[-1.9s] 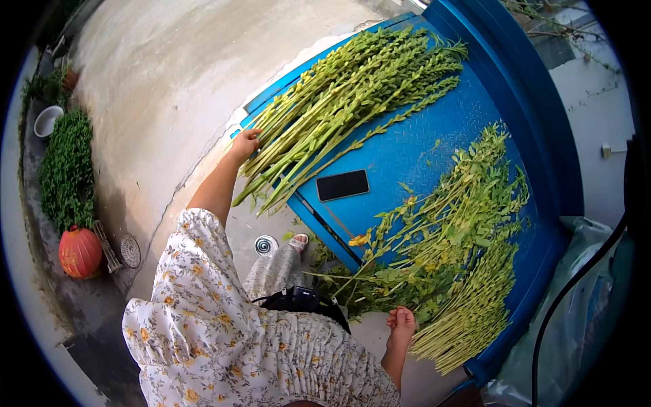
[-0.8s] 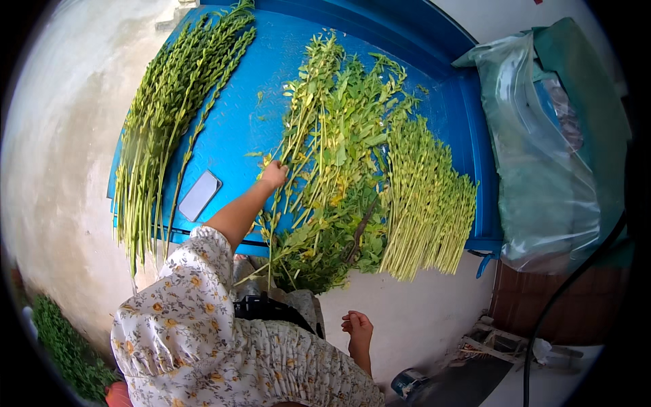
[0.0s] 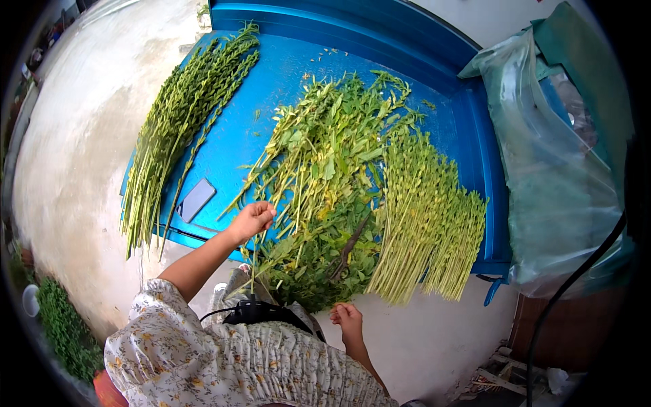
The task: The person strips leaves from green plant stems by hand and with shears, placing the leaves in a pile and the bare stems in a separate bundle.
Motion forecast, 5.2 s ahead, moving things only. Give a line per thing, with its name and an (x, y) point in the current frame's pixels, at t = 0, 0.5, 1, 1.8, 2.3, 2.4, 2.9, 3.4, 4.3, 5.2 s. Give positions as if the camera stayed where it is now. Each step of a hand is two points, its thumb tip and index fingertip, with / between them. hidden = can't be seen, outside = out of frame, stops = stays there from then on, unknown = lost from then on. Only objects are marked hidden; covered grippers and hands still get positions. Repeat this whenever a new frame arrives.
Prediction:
leafy green stem with pods: (303, 168) (331, 223) (350, 245) (362, 244) (355, 248) (367, 256) (380, 274) (379, 288) (356, 282) (275, 238)
left hand: (277, 211)/(273, 218) (309, 305)/(301, 305) (313, 228)/(316, 227) (363, 219)/(375, 219) (352, 252)/(357, 239) (357, 265)/(366, 247) (369, 271)/(377, 264) (376, 287)/(375, 285) (356, 282)/(362, 273) (277, 228)/(282, 228)
right hand: (339, 306)/(335, 304) (320, 252)/(313, 246) (354, 315)/(346, 308) (359, 351)/(354, 345) (386, 301)/(389, 294) (385, 290)/(395, 280) (413, 277)/(413, 269) (410, 286)/(415, 279) (400, 285)/(403, 275) (332, 262)/(350, 261)

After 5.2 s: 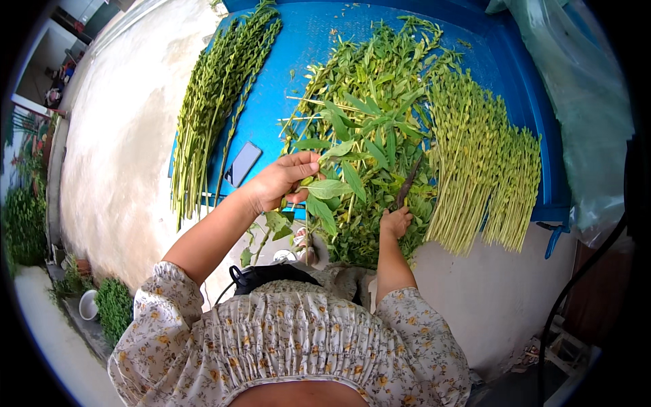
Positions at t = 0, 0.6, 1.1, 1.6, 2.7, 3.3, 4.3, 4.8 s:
leafy green stem with pods: (315, 175) (326, 160) (367, 162) (376, 162) (382, 184) (363, 180) (405, 226) (405, 248)
dark metal shears: (406, 187) (414, 207) (390, 251) (401, 249) (401, 243) hidden (441, 195) (441, 195)
left hand: (316, 163)/(322, 164) (331, 151)/(333, 150) (373, 149)/(376, 149) (384, 161)/(384, 156) (393, 178)/(388, 178) (373, 166)/(376, 161) (412, 207)/(419, 204) (418, 230)/(424, 225)
right hand: (387, 211)/(406, 209) (403, 236)/(405, 225) (389, 293)/(398, 277) (394, 290)/(397, 281) (394, 262)/(394, 261) (400, 169)/(396, 167) (409, 241)/(417, 241) (400, 262)/(408, 262)

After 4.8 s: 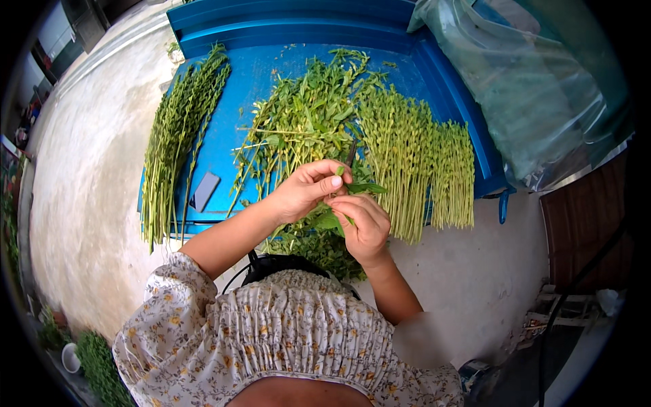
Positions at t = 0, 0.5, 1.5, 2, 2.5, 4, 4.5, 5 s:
leafy green stem with pods: (334, 195) (338, 187) (334, 193) (335, 185) (332, 183) (344, 185) (324, 184) (319, 163)
left hand: (338, 178)/(344, 178) (341, 172)/(349, 173) (337, 164)/(341, 161) (337, 159)/(351, 157) (334, 154)/(345, 155) (347, 184)/(354, 170) (328, 153)/(335, 151) (314, 129)/(323, 118)
right hand: (334, 210)/(338, 204) (351, 189)/(357, 180) (337, 210)/(340, 204) (343, 187)/(350, 178) (345, 193)/(353, 187) (350, 183)/(363, 182) (342, 201)/(354, 180) (348, 204)/(348, 201)

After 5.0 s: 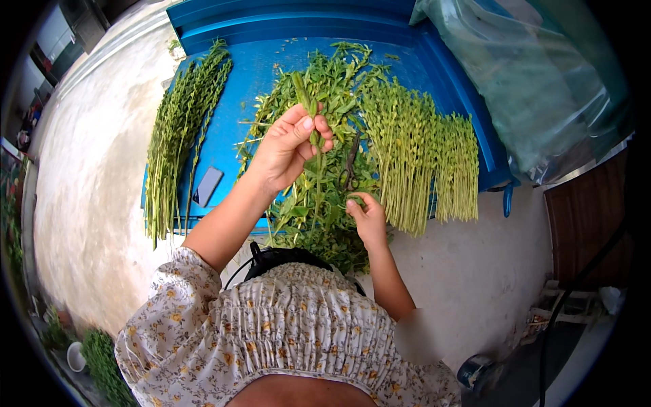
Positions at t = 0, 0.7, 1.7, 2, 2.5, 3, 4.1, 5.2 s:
leafy green stem with pods: (319, 153) (324, 158) (298, 142) (318, 147) (418, 158) (401, 159) hidden hidden
slender green stem with pods: hidden hidden hidden hidden hidden hidden (293, 137) (365, 162)
left hand: (313, 119)/(322, 107) (315, 111)/(323, 100) (298, 118)/(306, 115) (320, 134)/(326, 130) (273, 203)/(276, 205) (248, 233)/(250, 235) (271, 143)/(270, 142) (279, 204)/(285, 205)
right hand: (350, 195)/(350, 192) (353, 196)/(362, 181) (345, 219)/(343, 211) (335, 245)/(331, 244) (408, 212)/(406, 213) (399, 215)/(399, 219) (362, 299)/(360, 299) (363, 163)/(357, 159)

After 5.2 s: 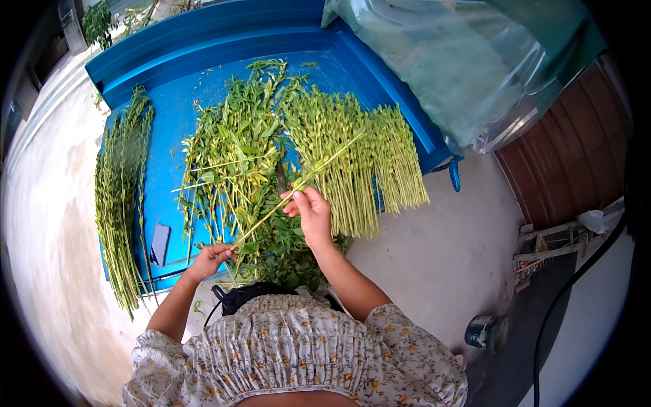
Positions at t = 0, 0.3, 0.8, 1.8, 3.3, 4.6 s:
slender green stem with pods: (300, 187) (287, 194) (275, 204) (253, 196) (388, 158) hidden
left hand: (230, 249)/(235, 248) (259, 203)/(264, 189) (273, 183)/(287, 169) (239, 148)/(250, 143) (196, 285)/(199, 285) (220, 282)/(221, 283)
right hand: (297, 192)/(290, 189) (281, 210)/(277, 203) (280, 232)/(282, 221) (303, 215)/(302, 197) (395, 205)/(394, 203) (381, 244)/(379, 243)

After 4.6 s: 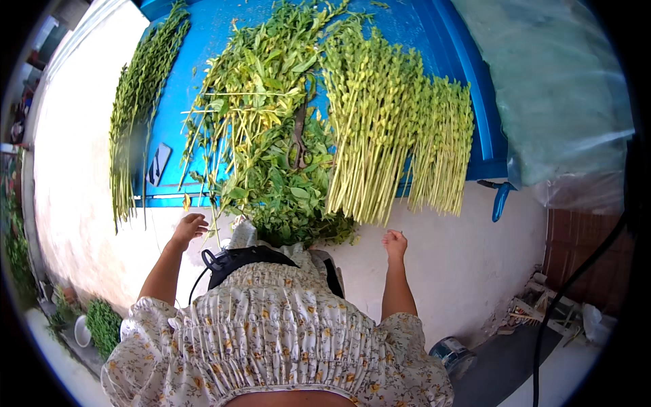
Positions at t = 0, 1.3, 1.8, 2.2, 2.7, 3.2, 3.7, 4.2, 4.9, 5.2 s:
pair of yellow-green leafy stems: (244, 100) (244, 100) (249, 108) (221, 47) (226, 87) (251, 152) (247, 183) (261, 197) (268, 202) (288, 201)
left hand: (200, 218)/(204, 218) (242, 93)/(240, 91) (241, 111)/(238, 111) (221, 74)/(227, 84) (214, 138)/(237, 141) (224, 185)/(230, 183) (209, 203)/(225, 208) (211, 217)/(224, 221) (220, 220)/(232, 221) (218, 220)/(231, 217)
right hand: (389, 233)/(387, 230) (318, 294)/(316, 291) (325, 288)/(323, 286) (320, 252)/(318, 250) (262, 183)/(263, 171) (231, 184)/(234, 184) (314, 218)/(327, 207) (314, 180)/(322, 168) (304, 201)/(308, 198) (350, 195)/(376, 175)

